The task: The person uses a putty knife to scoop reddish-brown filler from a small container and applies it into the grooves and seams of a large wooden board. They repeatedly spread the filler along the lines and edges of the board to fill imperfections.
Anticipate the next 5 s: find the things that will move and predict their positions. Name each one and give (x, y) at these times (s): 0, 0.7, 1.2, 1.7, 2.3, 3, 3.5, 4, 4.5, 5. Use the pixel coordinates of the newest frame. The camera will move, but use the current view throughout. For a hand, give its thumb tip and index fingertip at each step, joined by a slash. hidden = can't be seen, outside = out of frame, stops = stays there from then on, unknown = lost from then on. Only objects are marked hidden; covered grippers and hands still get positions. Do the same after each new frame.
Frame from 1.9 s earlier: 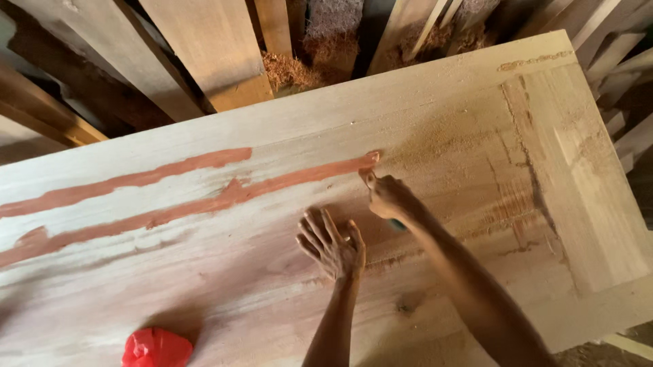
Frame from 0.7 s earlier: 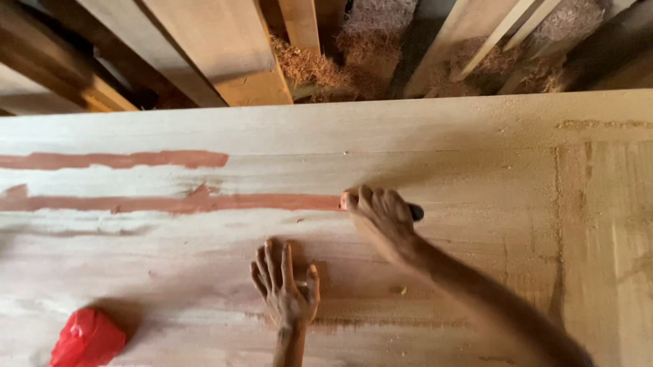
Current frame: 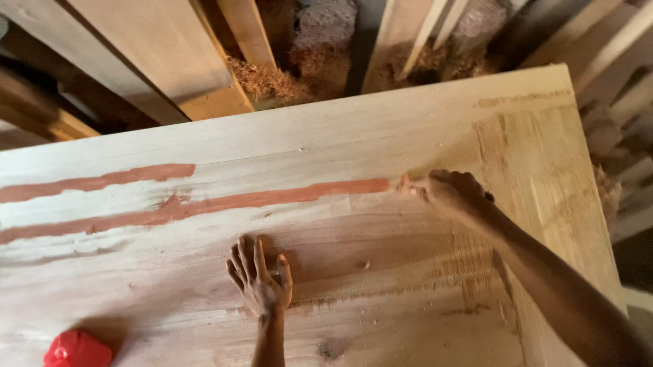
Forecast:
putty knife with dark handle: (441, 190) (384, 203) (456, 172) (444, 246) (430, 192) (443, 184) (536, 167) (469, 186) (385, 255) (277, 283)
left hand: (281, 255)/(257, 237) (278, 252)/(255, 235) (279, 250)/(254, 232) (332, 241)/(299, 232) (357, 238)/(321, 226) (355, 239)/(320, 226) (356, 238)/(322, 226) (356, 238)/(322, 225) (329, 258)/(310, 239) (200, 286)/(198, 274)
right hand: (424, 189)/(414, 188) (375, 206)/(362, 186) (435, 174)/(428, 173) (442, 248)/(441, 220) (421, 202)/(428, 184) (425, 184)/(422, 189) (526, 164)/(500, 164) (461, 178)/(445, 162) (375, 243)/(368, 250) (268, 272)/(268, 278)

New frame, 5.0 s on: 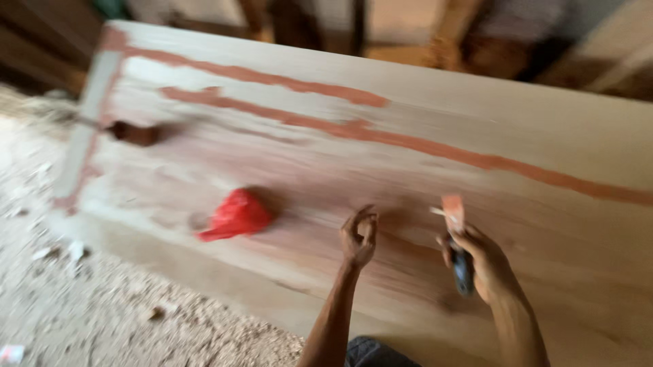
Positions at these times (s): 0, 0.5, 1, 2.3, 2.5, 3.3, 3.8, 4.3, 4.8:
putty knife with dark handle: (458, 245) (405, 252) (403, 249) (397, 268) (397, 268) (397, 271) (394, 287) (411, 274) (438, 170)
small filler container with stir stick: (136, 134) (136, 134) (145, 137) (376, 251) (379, 251) (378, 255) (381, 252) (349, 227) (299, 181)
left hand: (373, 216)/(372, 206) (158, 137)/(123, 151) (148, 123)/(137, 126) (388, 263)/(379, 230) (389, 262)/(382, 229) (388, 264)/(379, 234) (389, 253)/(375, 231) (363, 234)/(339, 208) (384, 207)/(344, 198)
right hand: (455, 231)/(447, 237) (403, 249)/(404, 246) (402, 259)/(404, 256) (397, 275)/(404, 274) (395, 270)/(402, 271) (395, 272)/(397, 273) (397, 281)/(389, 288) (422, 280)/(411, 286) (439, 178)/(435, 172)

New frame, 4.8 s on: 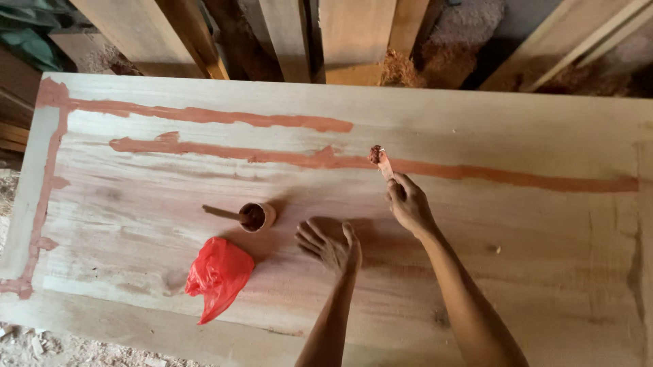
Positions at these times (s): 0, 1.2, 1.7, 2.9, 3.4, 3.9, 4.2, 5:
putty knife with dark handle: (389, 177) (378, 122) (431, 120) (448, 156) (463, 130) (550, 146) (500, 161) (438, 150)
left hand: (346, 222)/(305, 220) (355, 200)/(327, 184) stops
right hand: (390, 185)/(387, 179) (375, 120)/(361, 119) (423, 124)/(399, 127) (446, 154)/(414, 145) (458, 128)/(447, 135) (517, 143)/(508, 138) (498, 140)/(493, 129) (429, 151)/(429, 135)

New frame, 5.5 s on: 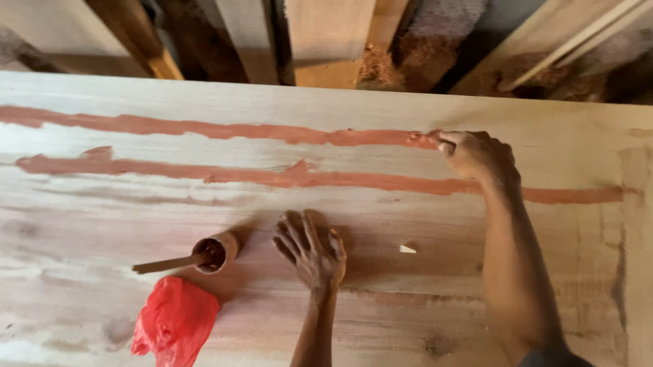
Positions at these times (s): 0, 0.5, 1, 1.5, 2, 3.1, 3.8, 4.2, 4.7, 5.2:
putty knife with dark handle: (454, 147) (456, 174) (488, 142) (548, 141) (566, 156) (611, 146) (544, 164) (596, 146) outside (646, 168)
left hand: (332, 229)/(300, 211) (330, 231)/(301, 212) (397, 252)/(359, 244) (415, 247)/(369, 241) (408, 243)/(365, 239) (415, 247)/(368, 240) (415, 240)/(367, 234) (413, 241)/(362, 234) (413, 239)/(366, 233) (418, 236)/(370, 230)
right hand: (449, 145)/(441, 140) (452, 170)/(476, 144) (471, 137)/(453, 141) (551, 140)/(519, 145) (562, 158)/(553, 141) (587, 142)/(590, 160) (543, 168)/(535, 155) (592, 141)/(559, 149) (642, 157)/(612, 155) (625, 162)/(612, 155)

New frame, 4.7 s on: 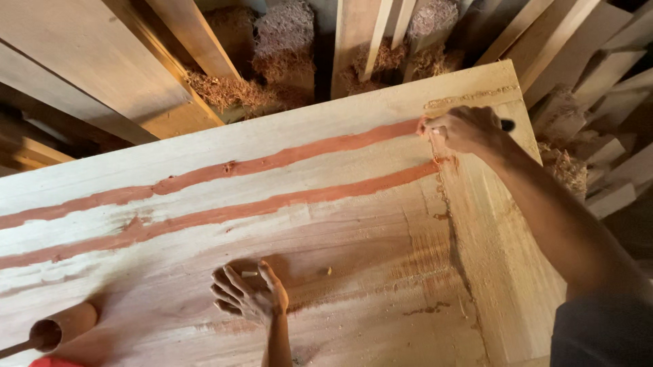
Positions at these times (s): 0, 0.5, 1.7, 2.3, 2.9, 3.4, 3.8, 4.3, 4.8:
putty knife with dark handle: (463, 125) (459, 137) (465, 182) (478, 182) (478, 242) (471, 225) (472, 206) (488, 258) (491, 230)
left hand: (262, 264)/(222, 269) (262, 260)/(222, 266) (257, 260)/(218, 265) (261, 266)/(220, 271) (257, 272)/(229, 271) (249, 285)/(230, 276) (247, 280)/(235, 275) (248, 280)/(238, 273) (249, 281)/(242, 275)
right hand: (443, 130)/(425, 133) (441, 136)/(433, 131) (446, 181)/(436, 175) (456, 179)/(450, 179) (467, 227)/(454, 216) (459, 228)/(451, 212) (458, 197)/(446, 193) (481, 255)/(463, 239) (486, 233)/(472, 221)

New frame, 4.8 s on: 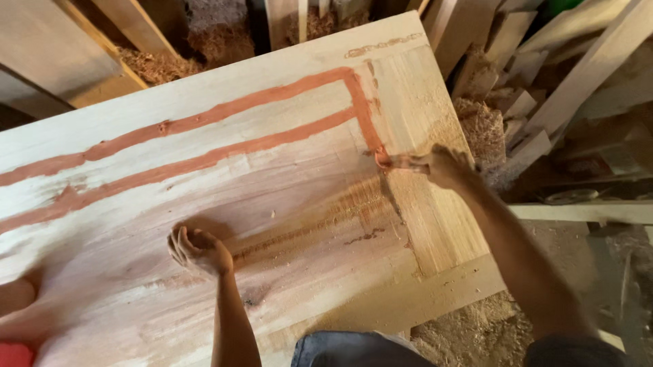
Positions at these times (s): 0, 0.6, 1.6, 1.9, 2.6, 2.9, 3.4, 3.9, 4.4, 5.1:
putty knife with dark handle: (420, 164) (413, 197) (402, 176) (425, 218) (416, 214) (421, 217) (449, 189) (428, 222) (383, 262) (274, 313)
small pale wood chip: hidden hidden hidden hidden hidden hidden hidden hidden (188, 261) (142, 264)
left hand: (194, 233)/(185, 227) (198, 231)/(188, 225) (198, 232)/(186, 227) (198, 232)/(187, 228) (202, 233)/(186, 228) (201, 235)/(184, 231) (196, 239)/(180, 237) (195, 247)/(176, 249) (202, 263)/(184, 261) (31, 289)/outside
right hand: (416, 167)/(405, 159) (405, 195)/(394, 179) (392, 170)/(383, 165) (416, 212)/(406, 196) (403, 205)/(394, 194) (412, 218)/(406, 207) (429, 184)/(421, 180) (423, 223)/(407, 203) (378, 266)/(374, 242) (264, 318)/(258, 292)

